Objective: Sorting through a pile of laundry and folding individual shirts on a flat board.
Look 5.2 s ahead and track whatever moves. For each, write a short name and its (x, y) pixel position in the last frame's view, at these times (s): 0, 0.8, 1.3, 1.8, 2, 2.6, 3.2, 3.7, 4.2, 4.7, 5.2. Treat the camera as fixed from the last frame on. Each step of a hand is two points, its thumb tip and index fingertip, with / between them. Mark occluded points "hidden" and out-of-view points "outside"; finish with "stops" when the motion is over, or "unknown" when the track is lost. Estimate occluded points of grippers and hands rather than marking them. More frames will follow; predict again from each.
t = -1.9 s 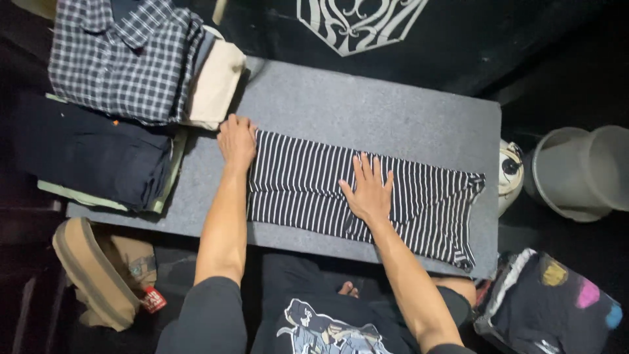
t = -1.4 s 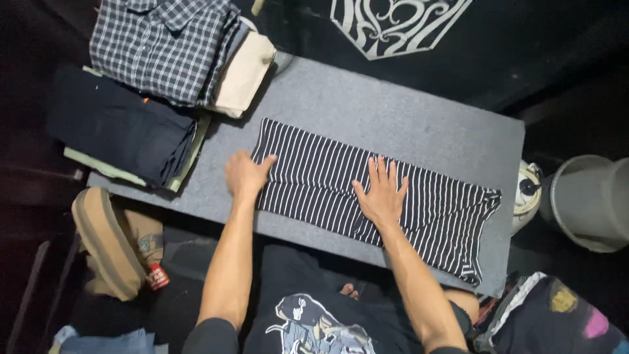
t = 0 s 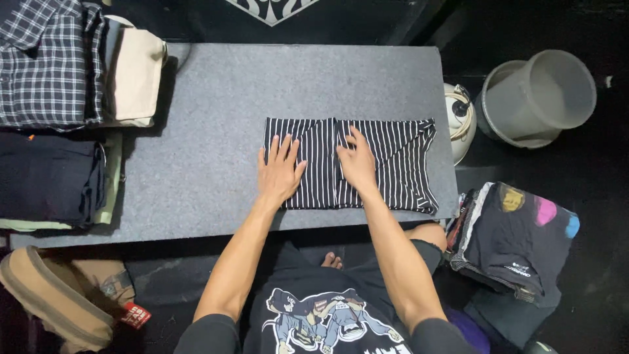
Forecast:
black and white striped shirt: (349, 165) (343, 164) (348, 161) (386, 151) (406, 154) (409, 143) (420, 151) (438, 172) (397, 168) (498, 201) (528, 246)
left hand: (304, 162)/(295, 139) (294, 139)/(290, 118) (275, 158)/(259, 154) (374, 164)/(379, 150) (365, 155)/(367, 140) (392, 150)/(389, 126) (366, 170)/(389, 165) (416, 106)/(408, 120) (353, 155)/(338, 146) (430, 179)/(426, 154) (493, 210)/(485, 195)
right hand: (338, 148)/(351, 129) (305, 153)/(320, 129) (311, 158)/(324, 133) (413, 140)/(391, 132) (422, 154)/(419, 137) (403, 146)/(411, 127) (383, 210)/(398, 179) (469, 166)/(471, 146) (420, 175)/(434, 169) (507, 221)/(513, 218) (529, 275)/(542, 274)

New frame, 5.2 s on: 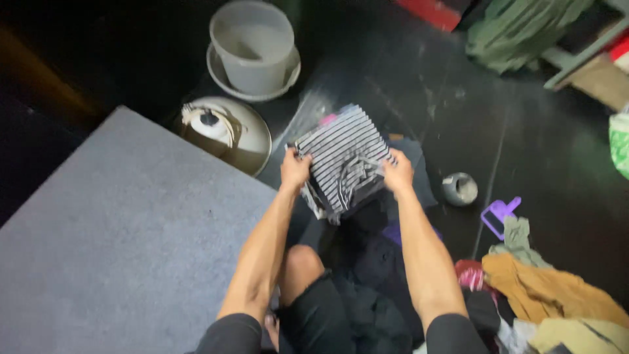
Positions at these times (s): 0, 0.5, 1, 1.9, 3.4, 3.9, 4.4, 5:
black and white striped shirt: (344, 160) (330, 137) (332, 143) (333, 135) stops
black printed tour T-shirt: (378, 270) (378, 270) (378, 270) (378, 270) (378, 270) (378, 270) (405, 299) (466, 341)
left hand: (311, 152)/(297, 146) (248, 172)/(241, 160) (252, 178)/(247, 170) outside outside (194, 290)/(190, 277) (394, 276)/(389, 261) (474, 247)/(472, 236)
right hand: (380, 160)/(387, 149) (291, 134)/(304, 104) (298, 138)/(309, 108) (170, 228)/(164, 220) (161, 301)/(148, 276) (428, 276)/(436, 263) (396, 285)/(406, 274) (449, 283)/(465, 267)

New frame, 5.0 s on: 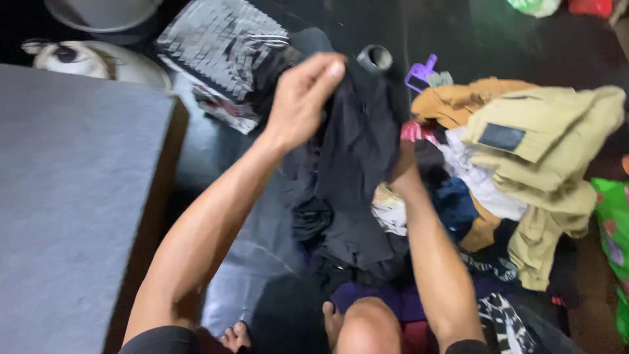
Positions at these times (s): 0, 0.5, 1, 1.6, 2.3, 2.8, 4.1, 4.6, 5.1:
black printed tour T-shirt: (349, 148) (26, 172) outside outside outside outside outside outside outside
left hand: (335, 70)/(339, 68) outside outside (70, 303)/(56, 301) outside outside outside outside outside
right hand: (379, 154)/(384, 130) (36, 46)/(52, 40) outside (102, 271)/(69, 270) outside (69, 270)/(66, 262) (3, 275)/(1, 270) (25, 291)/outside outside

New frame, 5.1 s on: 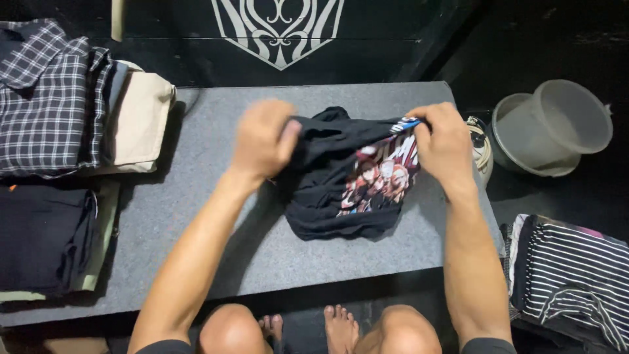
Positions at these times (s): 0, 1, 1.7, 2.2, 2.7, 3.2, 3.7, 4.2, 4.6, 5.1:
black printed tour T-shirt: (344, 175) (327, 160) (324, 161) (375, 150) (378, 166) (384, 170) (391, 179) (378, 169) (377, 165) (392, 161)
left hand: (294, 127)/(290, 108) (285, 148)/(265, 87) (256, 137)/(228, 87) (312, 191)/(310, 165) (302, 166)/(308, 160) (377, 249)/(385, 243) (367, 175)/(365, 167) (342, 101)/(339, 98) (361, 188)/(354, 181) (364, 196)/(333, 189)
right hand: (418, 123)/(412, 117) (333, 152)/(325, 147) (337, 178)/(342, 168) (465, 108)/(479, 83) (387, 202)/(396, 191) (412, 196)/(412, 172) (414, 207)/(424, 171) (428, 200)/(415, 187) (424, 170)/(417, 147) (450, 166)/(462, 132)

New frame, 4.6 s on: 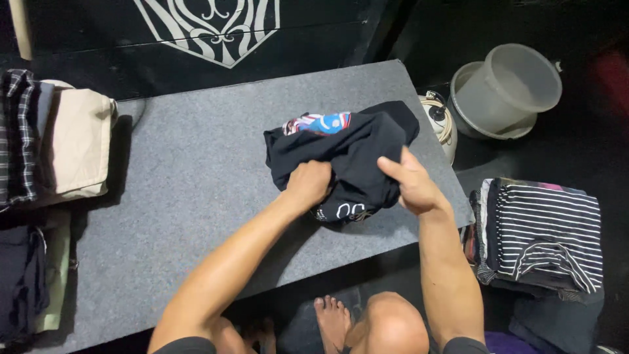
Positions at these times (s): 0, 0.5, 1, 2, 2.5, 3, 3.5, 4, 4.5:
black printed tour T-shirt: (344, 157) (356, 152) (284, 162) (295, 166) (288, 154) (314, 151) (302, 157) (272, 184) (293, 178)
left hand: (331, 182)/(324, 175) (332, 190)/(302, 186) (142, 142)/(115, 146) (213, 222)/(198, 220) (169, 180)/(143, 164) (218, 189)/(180, 161) (147, 174)/(127, 167) (118, 219)/(83, 208) (135, 189)/(129, 179)
right hand: (387, 157)/(379, 135) (409, 151)/(416, 115) (387, 181)/(389, 137) (348, 221)/(349, 208) (344, 236)/(350, 214) (465, 211)/(467, 204) (401, 210)/(406, 196) (375, 208)/(379, 195) (448, 160)/(445, 161)

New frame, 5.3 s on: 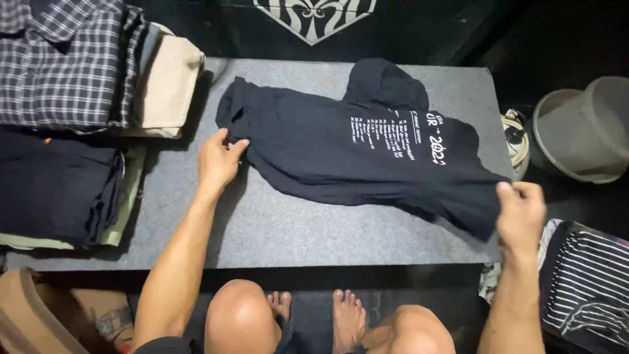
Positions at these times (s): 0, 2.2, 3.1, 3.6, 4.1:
black printed tour T-shirt: (359, 148) (347, 35) (319, 173) (333, 172) (331, 169)
left hand: (244, 143)/(227, 140) outside/(97, 16) (185, 277)/(166, 280) (179, 284)/(176, 284) (199, 180)/(196, 180)
right hand: (504, 187)/(508, 189) outside (468, 300)/(476, 307) (492, 198)/(503, 199) (484, 152)/(488, 146)

